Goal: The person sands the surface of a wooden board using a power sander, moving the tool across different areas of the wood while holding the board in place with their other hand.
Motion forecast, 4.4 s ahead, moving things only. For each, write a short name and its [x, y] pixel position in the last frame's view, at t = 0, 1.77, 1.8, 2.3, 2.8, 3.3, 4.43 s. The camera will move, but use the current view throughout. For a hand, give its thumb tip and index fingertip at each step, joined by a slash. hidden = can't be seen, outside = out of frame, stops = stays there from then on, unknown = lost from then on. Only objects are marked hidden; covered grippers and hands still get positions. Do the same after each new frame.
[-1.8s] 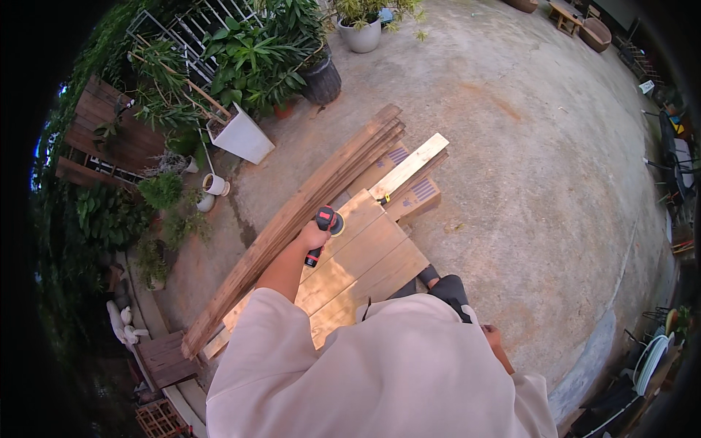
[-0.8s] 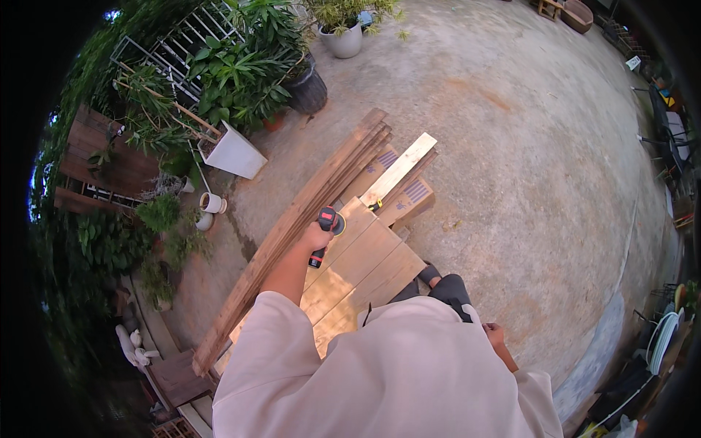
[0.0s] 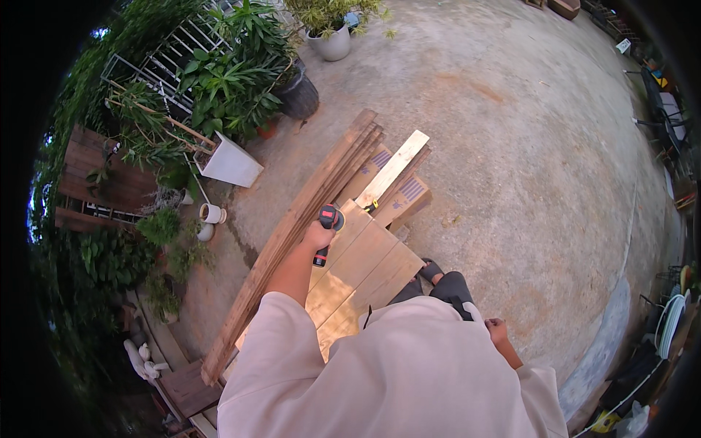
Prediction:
red and black cordless drill with sanding disc: [328, 224] [314, 276] [314, 277] [312, 281] [312, 291] [313, 290] [318, 284]
left hand: [333, 234]/[330, 233] [326, 283]/[326, 283] [326, 283]/[326, 284] [327, 286]/[326, 286] [326, 293]/[324, 292] [328, 293]/[327, 294] [331, 289]/[330, 290]
right hand: [485, 320]/[486, 322] [413, 270]/[416, 269] stops

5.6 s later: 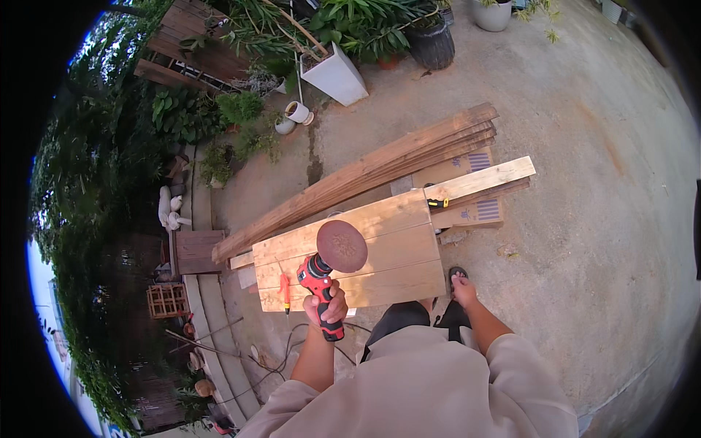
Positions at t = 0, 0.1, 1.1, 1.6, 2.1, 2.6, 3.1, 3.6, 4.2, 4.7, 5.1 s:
red and black cordless drill with sanding disc: [321, 278] [314, 280] [366, 376] outside outside outside outside outside [382, 416] [351, 315] [352, 258]
left hand: [310, 293]/[326, 286] [307, 303]/[325, 296] [341, 379]/[407, 392] outside outside outside outside outside [392, 426]/[392, 426] [354, 326]/[354, 326] [356, 270]/[354, 271]
right hand: [439, 274]/[439, 277] [453, 273]/[452, 277] outside outside outside outside outside outside [476, 353]/[480, 347] [507, 394]/[505, 397] [479, 403]/[480, 403]

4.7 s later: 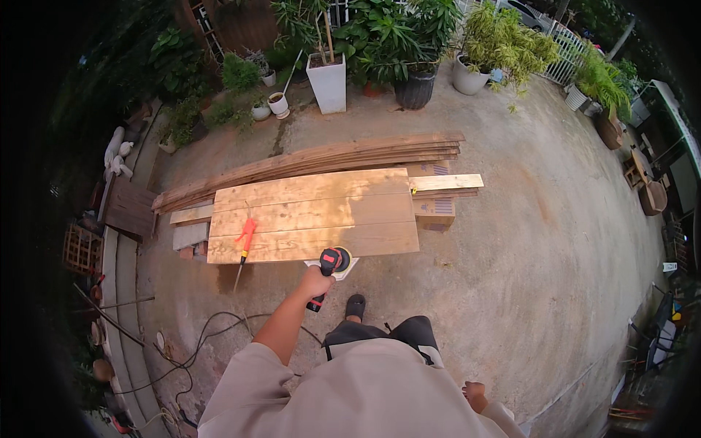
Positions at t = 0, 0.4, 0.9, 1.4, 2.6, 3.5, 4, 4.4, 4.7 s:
red and black cordless drill with sanding disc: [330, 266] [343, 212] [335, 201] [332, 196] [339, 200] [348, 191] [353, 188] stops
left hand: [332, 278]/[329, 280] [345, 223]/[341, 225] [341, 213]/[338, 214] [335, 208]/[331, 210] [335, 210]/[332, 211] [343, 201]/[340, 202] [350, 198]/[347, 199] stops
right hand: [464, 382]/[462, 386] [444, 384]/[443, 386] [483, 341]/[480, 344] [462, 342]/[460, 345] [452, 336]/[449, 339] [445, 338]/[441, 341] [442, 342]/[440, 344] stops

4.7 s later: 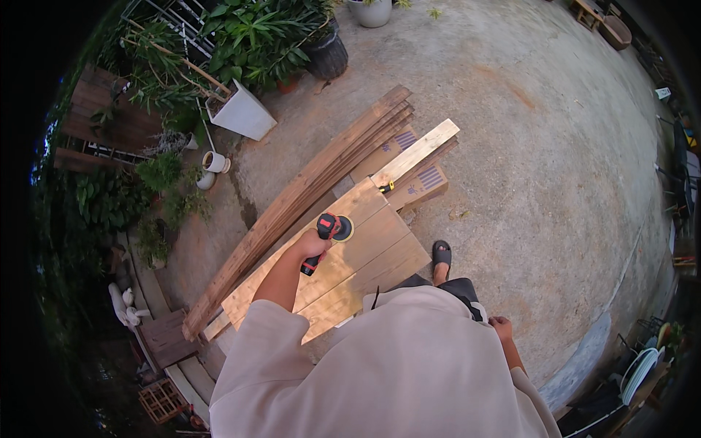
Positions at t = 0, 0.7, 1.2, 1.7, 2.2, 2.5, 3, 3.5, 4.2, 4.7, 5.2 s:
red and black cordless drill with sanding disc: [326, 231] [325, 226] [331, 218] [336, 205] [344, 192] [347, 186] [347, 189] [358, 200] [349, 200] [350, 196] [355, 197]
left hand: [329, 245]/[326, 249] [328, 240]/[327, 242] [333, 232]/[332, 233] [341, 219]/[338, 221] [347, 207]/[345, 208] [350, 202]/[348, 202] [346, 203]/[346, 202] [358, 214]/[356, 215] [351, 214]/[348, 215] [351, 210]/[347, 210] [355, 213]/[352, 213]
right hand: [490, 318]/[489, 320] [488, 318]/[487, 319] [488, 319]/[486, 321] [486, 322]/[485, 323] [444, 276]/[445, 275] [412, 272]/[417, 266] [412, 272]/[413, 265] [413, 271]/[414, 263] [413, 267]/[414, 263] [413, 270]/[415, 263] [404, 272]/[408, 266]

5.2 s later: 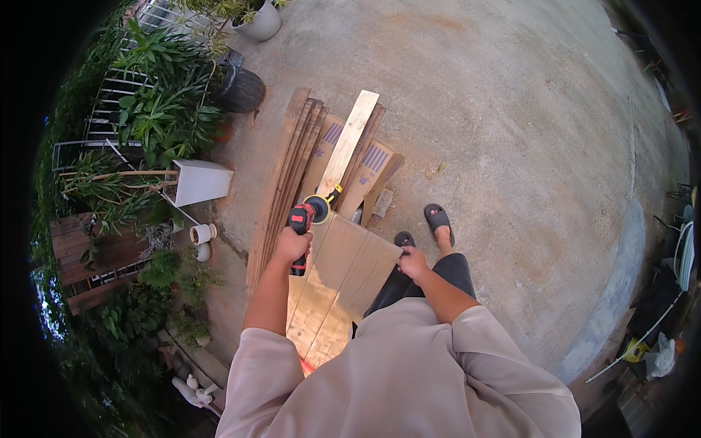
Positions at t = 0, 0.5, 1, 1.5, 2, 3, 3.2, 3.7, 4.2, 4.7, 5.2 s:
red and black cordless drill with sanding disc: [301, 223] [293, 232] [301, 228] [304, 235] [301, 241] [289, 276] [291, 273] [290, 273] [295, 275] [299, 269] [307, 247]
left hand: [309, 238]/[307, 240] [301, 245]/[300, 245] [309, 240]/[307, 242] [312, 246]/[310, 248] [310, 254]/[308, 254] [298, 287]/[298, 287] [300, 284]/[300, 285] [299, 284]/[298, 286] [303, 286]/[303, 288] [306, 282]/[306, 283] [313, 260]/[312, 261]

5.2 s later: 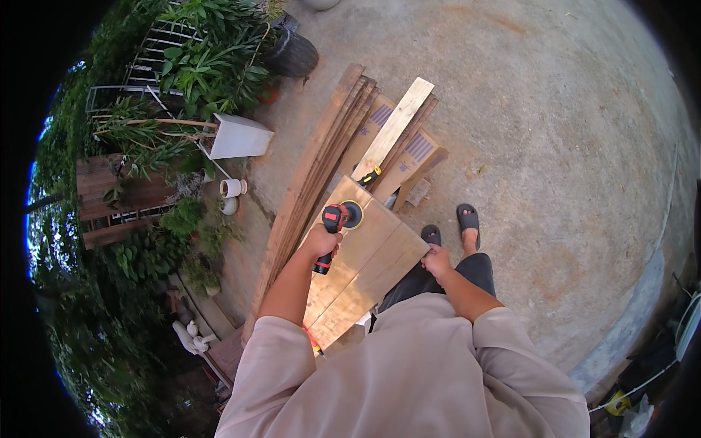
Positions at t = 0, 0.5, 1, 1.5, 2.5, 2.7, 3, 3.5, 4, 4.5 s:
red and black cordless drill with sanding disc: [334, 224] [317, 241] [333, 234] [331, 235] [331, 258] [327, 272] [323, 260] [326, 228] [323, 224] [320, 220]
left hand: [338, 239]/[337, 239] [327, 251]/[326, 254] [341, 247]/[339, 251] [341, 246]/[339, 250] [338, 271]/[339, 274] [335, 282]/[336, 285] [328, 272]/[328, 274] [332, 242]/[330, 246] [329, 240]/[327, 243] [327, 234]/[326, 234]
right hand: [423, 257]/[424, 246] [445, 261]/[441, 245] [535, 224]/[535, 214] [512, 229]/[509, 218] [441, 254]/[441, 245] [435, 254]/[437, 242] [434, 255]/[437, 241] [435, 257]/[440, 242] [431, 259]/[438, 244] [427, 261]/[432, 245]

